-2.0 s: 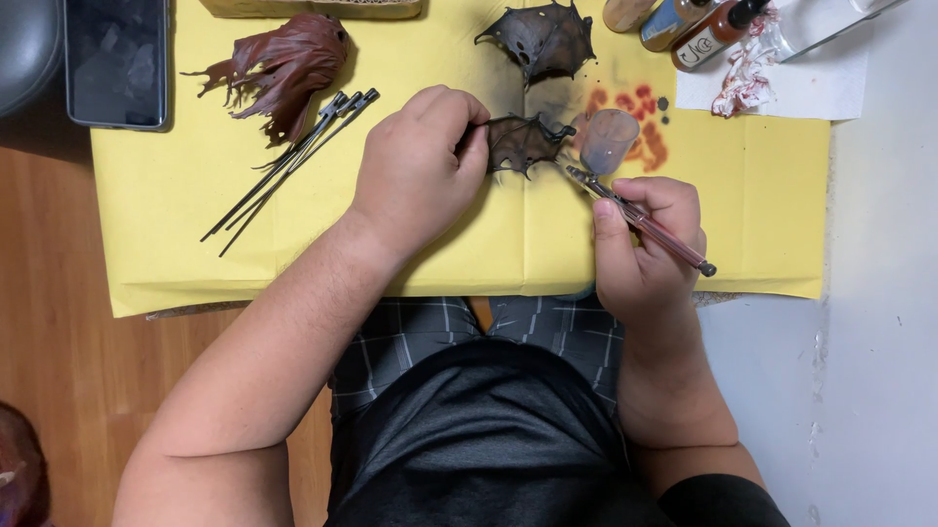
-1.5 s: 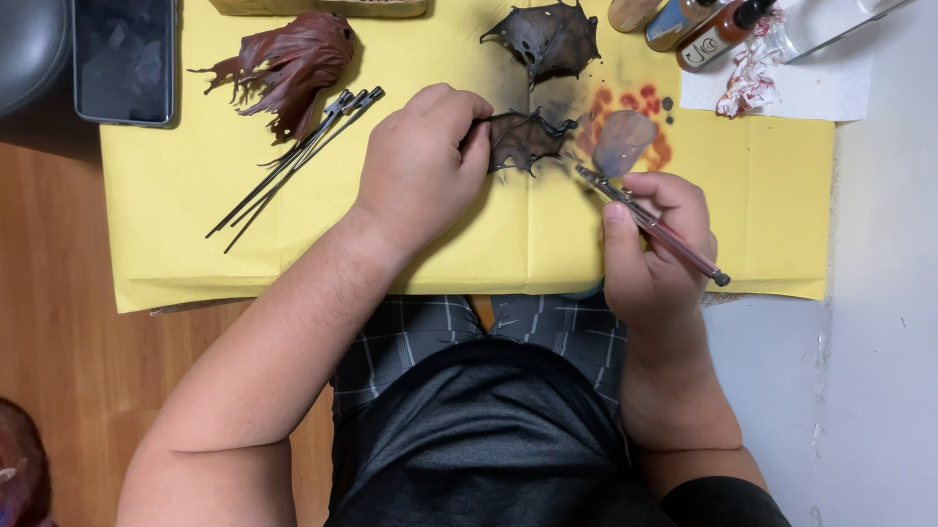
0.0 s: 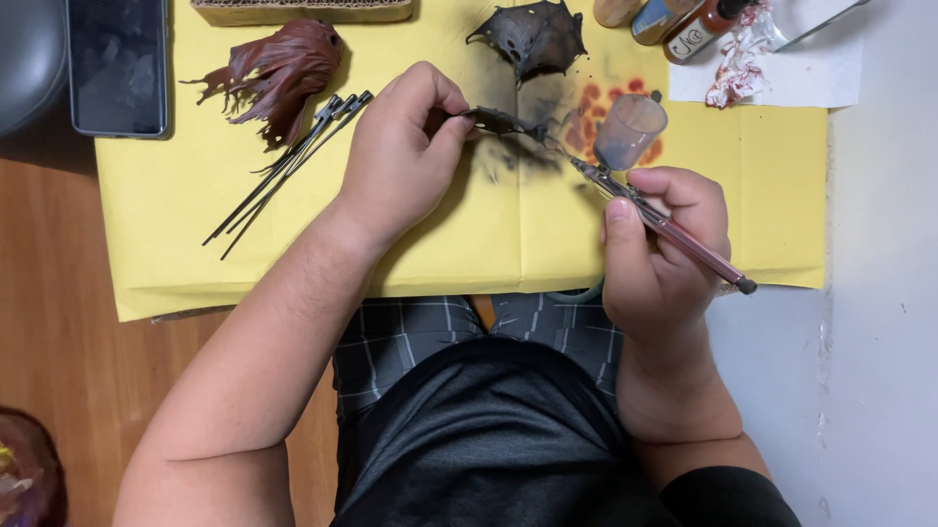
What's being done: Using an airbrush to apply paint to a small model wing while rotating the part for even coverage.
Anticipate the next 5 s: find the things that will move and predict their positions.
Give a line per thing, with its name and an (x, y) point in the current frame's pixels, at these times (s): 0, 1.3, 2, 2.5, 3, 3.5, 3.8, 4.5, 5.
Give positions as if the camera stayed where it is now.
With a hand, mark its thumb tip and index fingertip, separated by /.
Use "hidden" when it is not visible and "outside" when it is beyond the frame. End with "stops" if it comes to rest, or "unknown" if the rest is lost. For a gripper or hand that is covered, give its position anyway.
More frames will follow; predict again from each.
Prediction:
dark bat-like model wing: (504, 124) (513, 156) (513, 158) (515, 159) (515, 163) (513, 144) stops
airbrush with red handle and clear paint cup: (655, 220) (631, 229) (632, 235) (657, 243) (641, 243) (647, 244) (635, 242) stops
left hand: (460, 119)/(453, 119) (458, 128)/(455, 133) (458, 130)/(452, 138) (470, 128)/(467, 137) (469, 127)/(468, 140) (459, 114)/(461, 128) (460, 116)/(462, 130) stops
right hand: (624, 205)/(639, 180) (602, 214)/(621, 198) (603, 220)/(621, 204) (635, 226)/(657, 195) (625, 221)/(645, 193) (623, 228)/(644, 204) (613, 225)/(632, 203) (606, 227)/(623, 208) (605, 227)/(623, 208)

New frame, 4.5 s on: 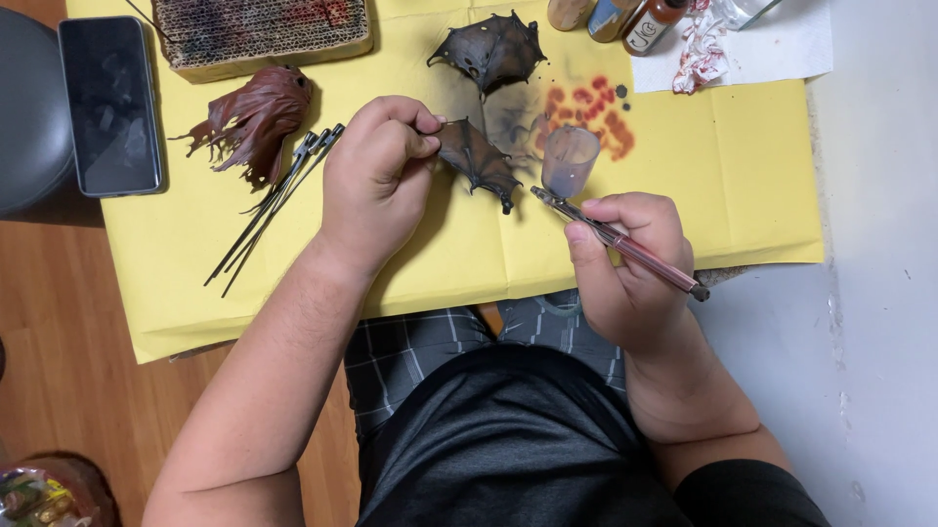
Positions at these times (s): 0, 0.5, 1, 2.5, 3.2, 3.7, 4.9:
dark bat-like model wing: (478, 161) (478, 161) (482, 154) (478, 153) (484, 148) (484, 157) (493, 177)
airbrush with red handle and clear paint cup: (611, 237) (610, 238) (644, 236) (598, 236) (607, 236) (633, 226) (650, 217)
left hand: (424, 147)/(424, 155) (424, 148)/(425, 156) (427, 146)/(427, 154) (435, 143)/(437, 149) (439, 147)/(438, 156) (445, 162)/(440, 161) (455, 183)/(460, 166)
right hand: (580, 226)/(595, 206) (580, 226)/(595, 206) (613, 222)/(633, 197) (584, 214)/(591, 196) (593, 211)/(601, 193) (605, 204)/(613, 188) (614, 197)/(622, 176)

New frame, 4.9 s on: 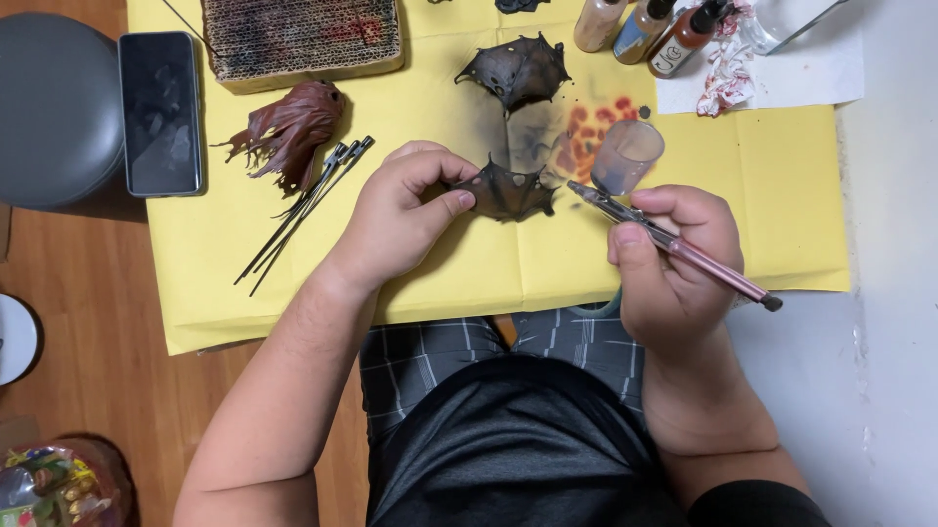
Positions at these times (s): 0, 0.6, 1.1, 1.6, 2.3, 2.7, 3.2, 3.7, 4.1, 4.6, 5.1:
dark bat-like model wing: (510, 192) (497, 230) (516, 218) (519, 201) (523, 198) (525, 194) (527, 188) (527, 188) (530, 189) (473, 174) (470, 175)
airbrush with red handle and clear paint cup: (663, 239) (619, 224) (634, 223) (637, 233) (632, 233) (655, 239) (629, 241) (625, 240) (623, 242) (658, 230) (605, 246)
left hand: (473, 197)/(478, 181) (468, 199)/(482, 196) (496, 196)/(500, 190) (511, 202)/(503, 203) (513, 203)/(504, 208) (492, 222)/(489, 217) (501, 228)/(497, 229) (502, 230)/(498, 230) (503, 229)/(499, 228) (504, 217)/(506, 219) (480, 211)/(477, 218)
right hand: (627, 218)/(637, 197) (584, 202)/(586, 183) (598, 205)/(602, 186) (601, 217)/(615, 195) (597, 217)/(613, 198) (621, 224)/(634, 193) (595, 230)/(607, 203) (593, 230)/(611, 208) (592, 231)/(609, 207) (635, 218)/(647, 194) (587, 228)/(588, 212)

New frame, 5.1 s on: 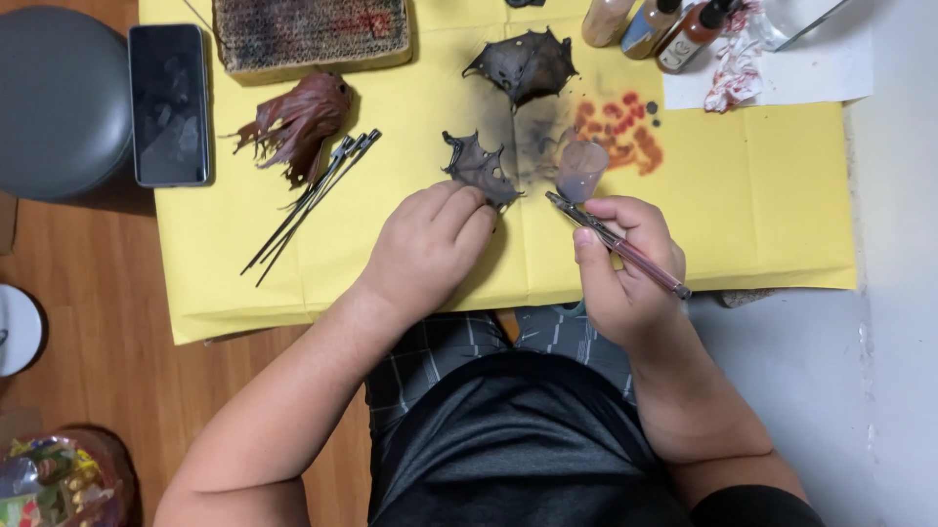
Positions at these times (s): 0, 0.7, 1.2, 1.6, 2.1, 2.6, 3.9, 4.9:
airbrush with red handle and clear paint cup: (613, 242) (578, 231) (578, 231) (601, 229) (591, 188) (587, 189) (589, 189) (622, 192)
left hand: (488, 205)/(485, 212) (480, 216)/(485, 224) (485, 213)/(485, 224) (485, 210)/(486, 220) (489, 208)/(486, 211) (492, 208)/(486, 213) (489, 210)/(486, 215) (470, 200)/(458, 202)
right hand: (595, 224)/(596, 207) (562, 211)/(563, 206) (564, 210)/(569, 205) (578, 207)/(583, 192) (568, 173)/(568, 157) (564, 174)/(567, 164) (565, 176)/(569, 165) (599, 179)/(606, 158)

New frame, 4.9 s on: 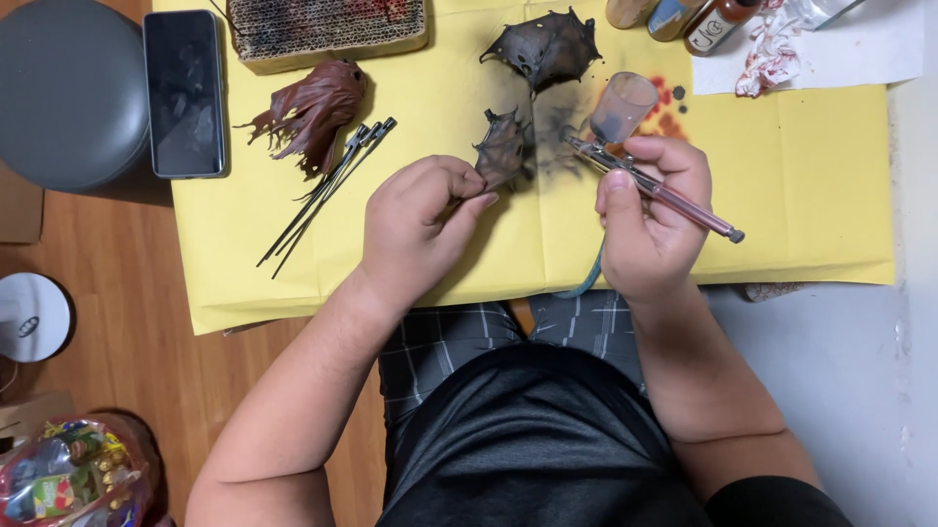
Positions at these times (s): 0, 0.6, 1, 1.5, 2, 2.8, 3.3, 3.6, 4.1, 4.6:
dark bat-like model wing: (501, 149) (505, 154) (516, 161) (517, 165) (517, 164) (514, 171) (519, 172) (522, 190) stops
airbrush with red handle and clear paint cup: (646, 183) (632, 179) (633, 165) (623, 163) (625, 163) (650, 166) (668, 164) (671, 169) (676, 165) (681, 165)
left hand: (486, 192)/(474, 194) (490, 199)/(483, 201) (493, 197)/(487, 213) (492, 199)/(487, 218) (493, 199)/(486, 218) (460, 153)/(466, 145) (487, 147)/(493, 144) (456, 192)/(448, 195) (497, 186)/(487, 151) (500, 207)/(483, 169)
right hand: (622, 169)/(630, 148) (612, 160)/(616, 141) (610, 149)/(612, 130) (605, 145)/(609, 134) (606, 147)/(613, 134) (631, 154)/(643, 129) (646, 153)/(661, 138) (649, 154)/(664, 139) (654, 153)/(669, 139) (658, 153)/(673, 138)

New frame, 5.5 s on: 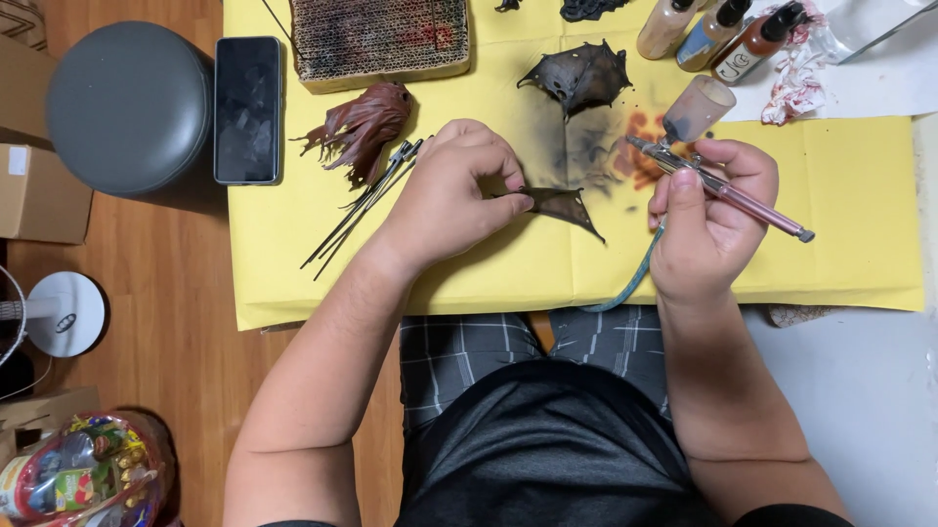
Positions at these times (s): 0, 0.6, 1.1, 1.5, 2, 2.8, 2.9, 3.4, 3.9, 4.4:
dark bat-like model wing: (558, 208) (546, 156) (534, 157) (533, 156) (533, 157) (536, 170) (536, 167) (537, 177) (529, 179) (525, 180)
airbrush with red handle and clear paint cup: (709, 181) (709, 188) (672, 201) (656, 196) (658, 196) (708, 226) (705, 233) (675, 219) (656, 224) (639, 223)
left hand: (527, 204)/(511, 195) (508, 173)/(498, 178) (499, 167)/(502, 178) (497, 165)/(503, 179) (497, 166)/(501, 179) (509, 177)/(487, 182) (507, 174)/(489, 179) (513, 175)/(493, 186) (493, 182)/(483, 179) (493, 185)/(484, 179)
right hand: (690, 168)/(703, 158) (688, 175)/(703, 161) (653, 181)/(655, 166) (642, 175)/(645, 168) (645, 177)/(652, 173) (680, 213)/(699, 191) (677, 219)/(696, 195) (648, 206)/(664, 187) (634, 212)/(648, 185) (616, 213)/(629, 193)

